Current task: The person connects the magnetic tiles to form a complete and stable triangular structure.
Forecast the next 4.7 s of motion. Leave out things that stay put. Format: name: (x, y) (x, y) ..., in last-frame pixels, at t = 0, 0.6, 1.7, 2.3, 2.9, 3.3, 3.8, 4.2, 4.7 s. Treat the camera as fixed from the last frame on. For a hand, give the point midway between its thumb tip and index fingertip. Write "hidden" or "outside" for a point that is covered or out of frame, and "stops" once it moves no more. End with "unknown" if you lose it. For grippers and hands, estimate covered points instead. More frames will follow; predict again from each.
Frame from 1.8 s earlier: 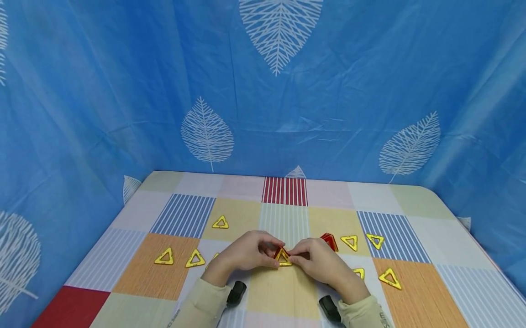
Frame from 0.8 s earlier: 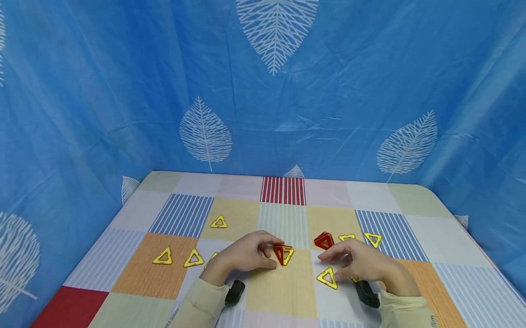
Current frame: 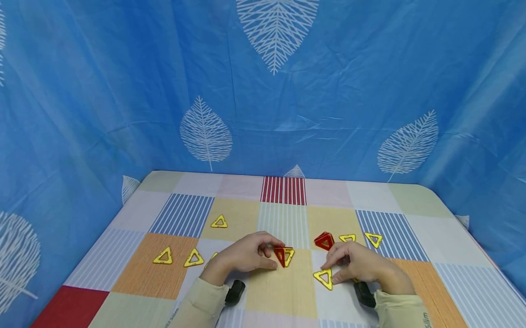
red and yellow magnetic tile pyramid: (284, 256) (284, 256) (287, 261) (287, 260) (294, 248) (295, 244) stops
yellow triangular magnetic tile: (325, 278) (314, 265) (295, 260) hidden hidden hidden hidden hidden hidden
left hand: (283, 258) (283, 256) (284, 258) (283, 258) (283, 255) (283, 256) (264, 239) (226, 224) (222, 224)
right hand: (328, 277) (320, 266) (298, 261) (288, 263) (297, 249) (297, 244) stops

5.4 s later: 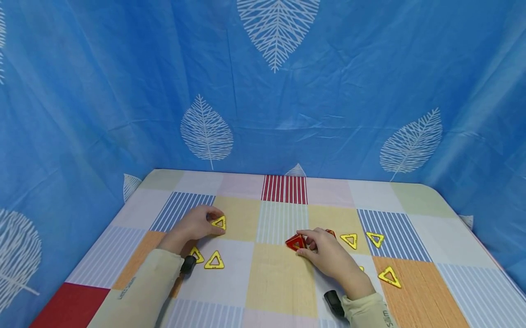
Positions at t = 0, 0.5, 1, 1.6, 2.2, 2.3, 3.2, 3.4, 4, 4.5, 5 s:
yellow triangular magnetic tile: (219, 223) (228, 223) (259, 237) (281, 262) (280, 266) stops
left hand: (225, 225) (234, 225) (264, 239) (287, 266) (281, 268) stops
right hand: (298, 243) (298, 244) (298, 244) (298, 244) (298, 243) (298, 242) (351, 235) (365, 237) (386, 239) (384, 239) (381, 238)

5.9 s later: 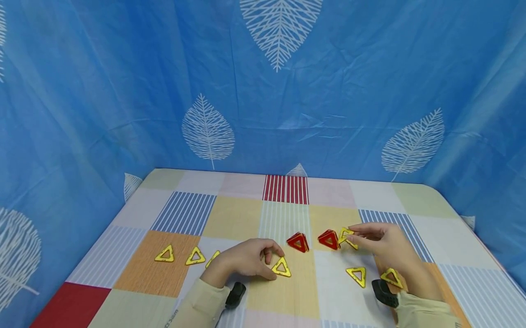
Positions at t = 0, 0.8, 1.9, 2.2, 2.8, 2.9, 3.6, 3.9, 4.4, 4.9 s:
yellow triangular magnetic tile: (345, 235) (304, 260) (290, 263) (290, 258) stops
yellow triangular magnetic tile: (166, 255) (166, 255) (166, 255) (166, 255) (166, 255) (166, 255) (166, 255) (166, 254) (170, 247) (188, 238)
left hand: (282, 269) (283, 268) (282, 267) (282, 265) (260, 257) (241, 254) (172, 251) (170, 254) (173, 246) (192, 240)
right hand: (351, 236) (310, 260) (291, 266) (288, 263) stops

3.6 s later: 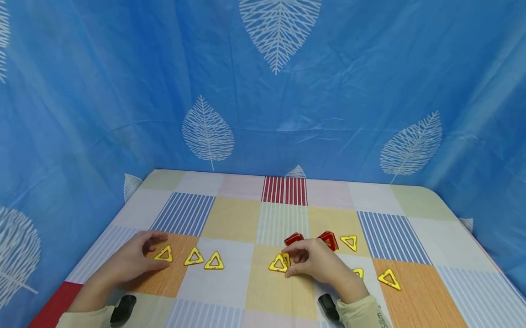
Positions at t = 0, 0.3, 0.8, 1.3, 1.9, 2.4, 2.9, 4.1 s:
yellow triangular magnetic tile: (164, 255) (164, 254) (168, 246) (186, 238) (227, 241) (268, 252) (276, 256) (276, 256)
left hand: (171, 251) (168, 254) (172, 246) (191, 240) (232, 243) (271, 256) (278, 260) (272, 253)

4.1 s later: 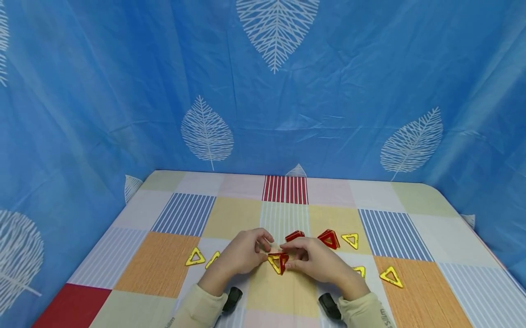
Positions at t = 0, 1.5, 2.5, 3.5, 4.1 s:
yellow triangular magnetic tile: (196, 258) (195, 257) (237, 243) (274, 261) hidden
left hand: (273, 253) (198, 257) (241, 245) (281, 265) (275, 255)

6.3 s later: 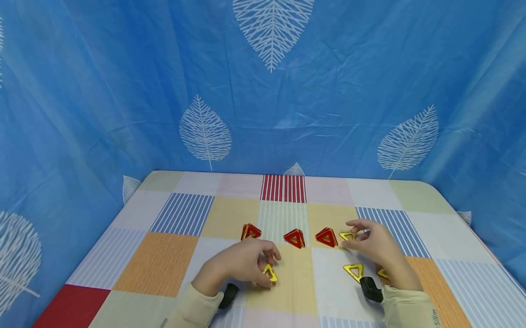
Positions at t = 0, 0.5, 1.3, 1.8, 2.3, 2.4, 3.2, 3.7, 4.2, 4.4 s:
yellow triangular magnetic tile: (269, 273) (279, 277) (277, 277) (277, 277) (277, 277) (277, 277) (279, 275) (279, 275) (280, 277) (283, 278)
yellow triangular magnetic tile: (348, 237) (349, 238) (344, 237) (344, 230) (330, 232) (322, 238) (286, 268) stops
right hand: (346, 234) (354, 236) (354, 239) (351, 227) (335, 228) (328, 234) (288, 265) (285, 272) (289, 278) (292, 275)

